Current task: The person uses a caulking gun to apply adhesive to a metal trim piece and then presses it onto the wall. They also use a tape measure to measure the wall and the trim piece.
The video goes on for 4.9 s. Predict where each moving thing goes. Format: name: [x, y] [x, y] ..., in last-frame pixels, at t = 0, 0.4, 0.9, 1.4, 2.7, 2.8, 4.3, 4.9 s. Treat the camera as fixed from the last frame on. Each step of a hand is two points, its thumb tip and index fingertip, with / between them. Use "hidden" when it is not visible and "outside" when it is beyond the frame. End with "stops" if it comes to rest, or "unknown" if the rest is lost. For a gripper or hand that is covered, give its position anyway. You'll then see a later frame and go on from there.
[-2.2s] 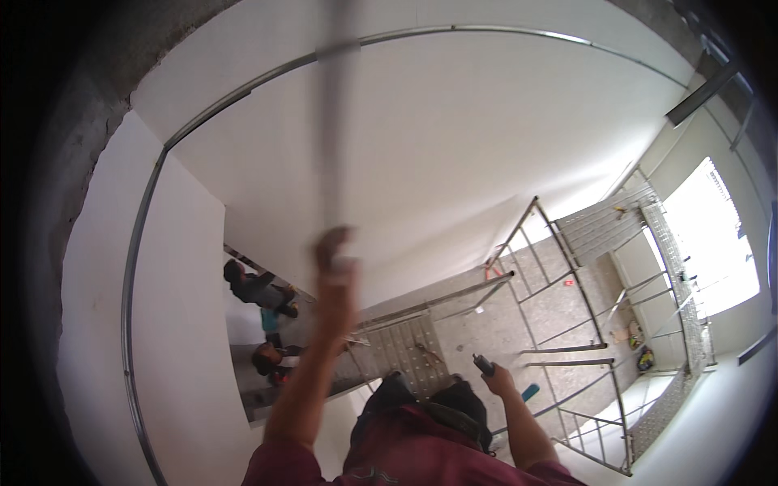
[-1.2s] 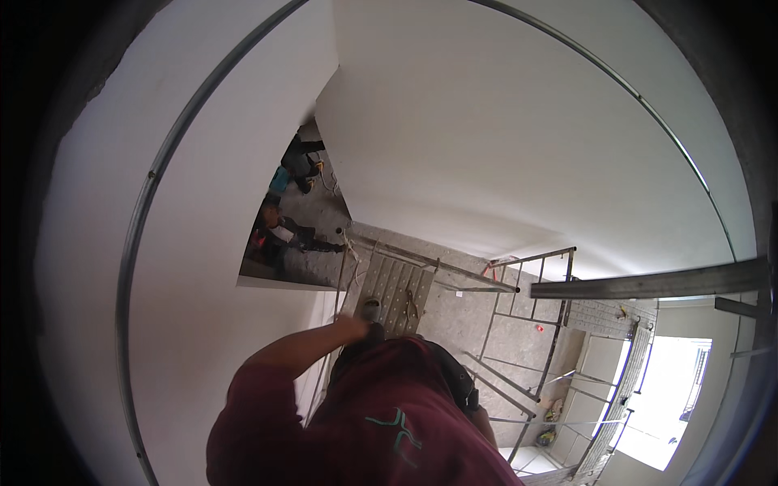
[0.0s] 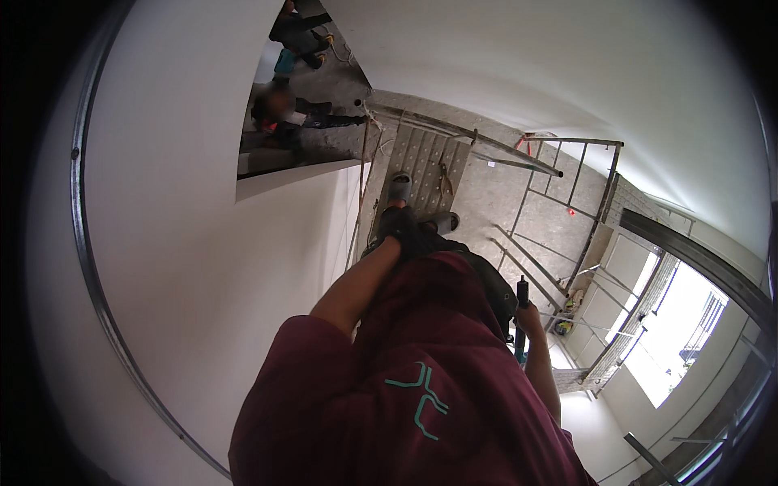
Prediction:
teal and black fastening gun: [521, 316] [519, 311] [538, 275] [536, 285] [529, 251] [524, 231] [486, 90] outside
left hand: [413, 225]/[412, 219] [423, 238]/[426, 231] [394, 263]/[391, 260] [459, 250]/[462, 247] [537, 133]/[549, 147] [527, 105]/[541, 122] unknown
right hand: [511, 304]/[515, 306] [509, 298]/[511, 300] [528, 279]/[536, 274] [513, 306]/[524, 272] [507, 278]/[522, 221] [500, 279]/[513, 225] [472, 128]/[486, 120] [559, 10]/outside

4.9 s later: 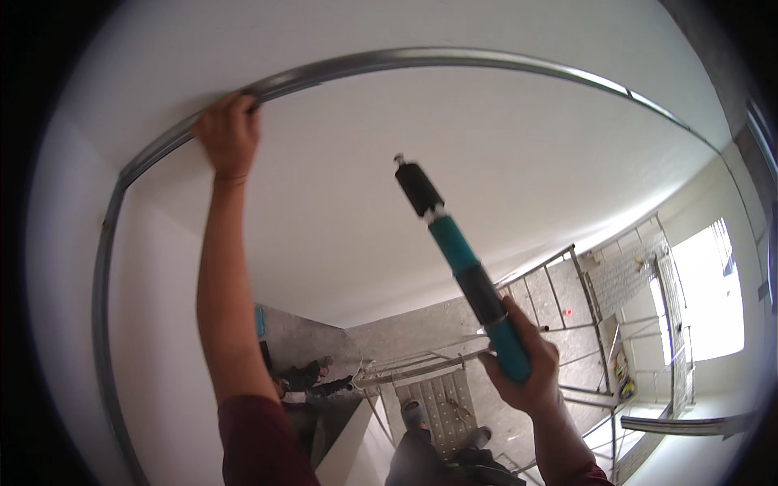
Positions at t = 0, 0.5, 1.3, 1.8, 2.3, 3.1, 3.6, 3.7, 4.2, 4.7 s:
teal and black fastening gun: [466, 267] [384, 175] hidden hidden hidden [481, 479] [495, 481] [497, 480] [486, 474] [453, 476]
left hand: [260, 103]/[250, 93] [285, 101]/[275, 97] unknown
right hand: [486, 356]/[510, 299] [423, 258]/[434, 170] unknown

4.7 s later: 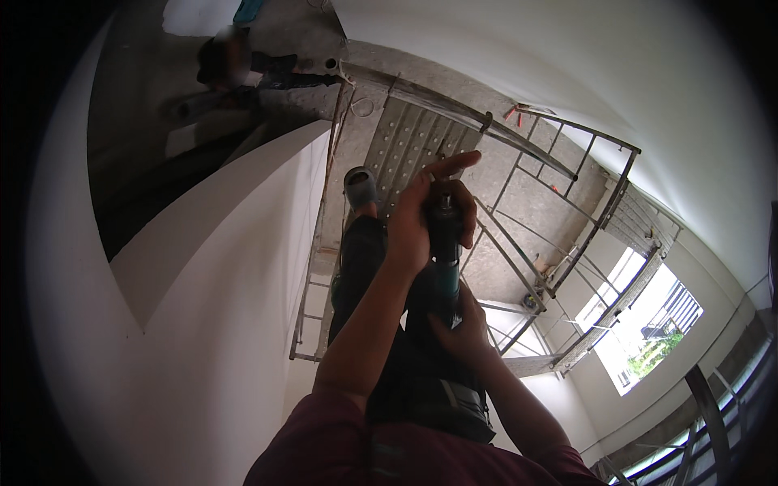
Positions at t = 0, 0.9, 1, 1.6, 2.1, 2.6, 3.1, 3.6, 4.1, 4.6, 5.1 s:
teal and black fastening gun: [445, 270] [457, 271] [455, 270] [457, 268] [460, 263] [457, 260] [457, 260] [454, 262] [456, 262] [456, 271] [454, 272]
left hand: [420, 167]/[476, 157] [453, 177]/[466, 140] [413, 146]/[439, 117] [346, 108]/[357, 89] [270, 99]/[282, 87] [247, 105]/[262, 114] [251, 97]/[256, 98] [266, 90]/[265, 82] [269, 92]/[277, 83] [269, 89]/[276, 81] [274, 81]/[282, 68]
right hand: [432, 317]/[455, 279] [459, 301]/[470, 291] [458, 303]/[469, 293] [457, 301]/[468, 294] [459, 297]/[472, 289] [457, 293]/[469, 285] [455, 293]/[468, 285] [453, 294]/[467, 288] [454, 294]/[469, 288] [455, 302]/[469, 297] [452, 303]/[465, 297]

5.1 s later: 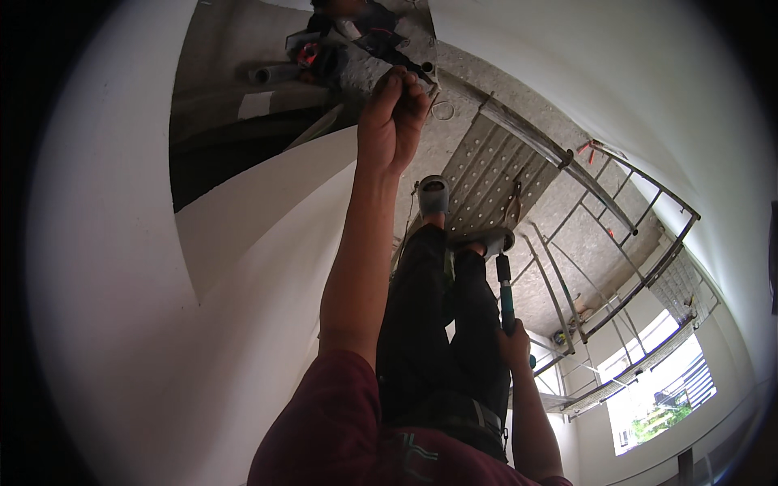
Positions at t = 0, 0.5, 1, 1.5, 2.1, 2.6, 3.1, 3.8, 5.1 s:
teal and black fastening gun: [507, 301] [506, 299] [486, 288] [500, 281] [571, 273] [545, 360] [513, 373] [503, 241] [519, 223]
left hand: [390, 82]/[400, 71] [446, 224]/[424, 202] [485, 210]/[487, 220] [509, 199]/[509, 215] [601, 156]/[587, 153] [376, 271]/[365, 240] [365, 239]/[359, 217] [387, 301]/[377, 291] [429, 204]/[419, 171]
right hand: [497, 330]/[510, 326] [494, 328]/[507, 325] [481, 312]/[495, 304] [493, 268]/[493, 264] [577, 284]/[576, 276] [543, 340]/[537, 345] [507, 357]/[511, 356] [491, 248]/[498, 251] [534, 301]/[541, 298]

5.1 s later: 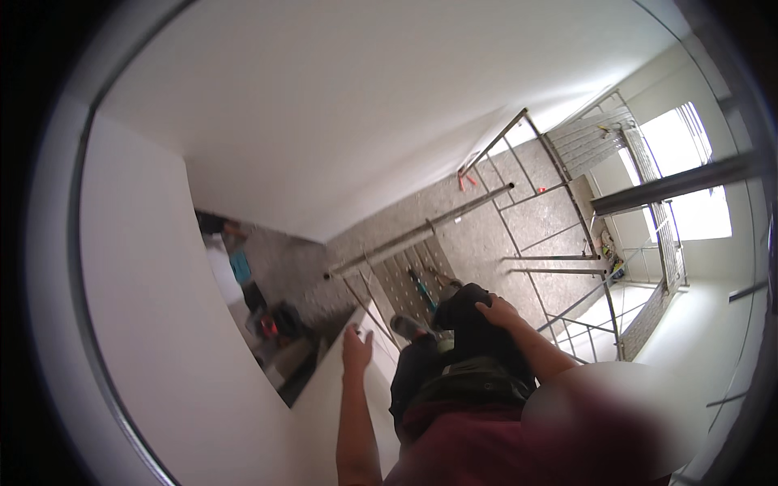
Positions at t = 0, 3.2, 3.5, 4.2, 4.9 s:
left hand: [370, 333]/[354, 325] outside [555, 18]/[561, 13] [554, 21]/[557, 7] [639, 39]/[641, 37]
right hand: [477, 304]/[490, 296] outside outside [659, 93]/[654, 95] [666, 120]/[661, 126]

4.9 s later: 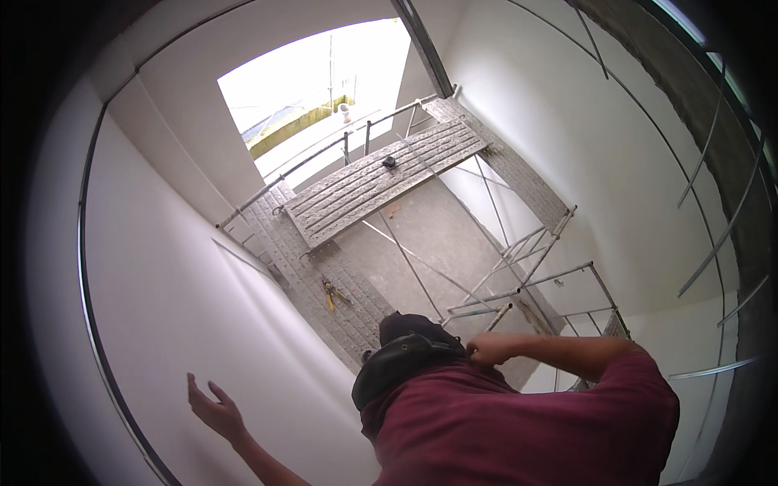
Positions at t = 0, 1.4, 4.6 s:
black tape measure: [389, 162] [389, 162] [316, 116]
left hand: [206, 385]/[188, 376] [169, 340]/[157, 332] unknown
right hand: [468, 362]/[467, 359] [208, 122]/[179, 159] [303, 131]/[316, 138]

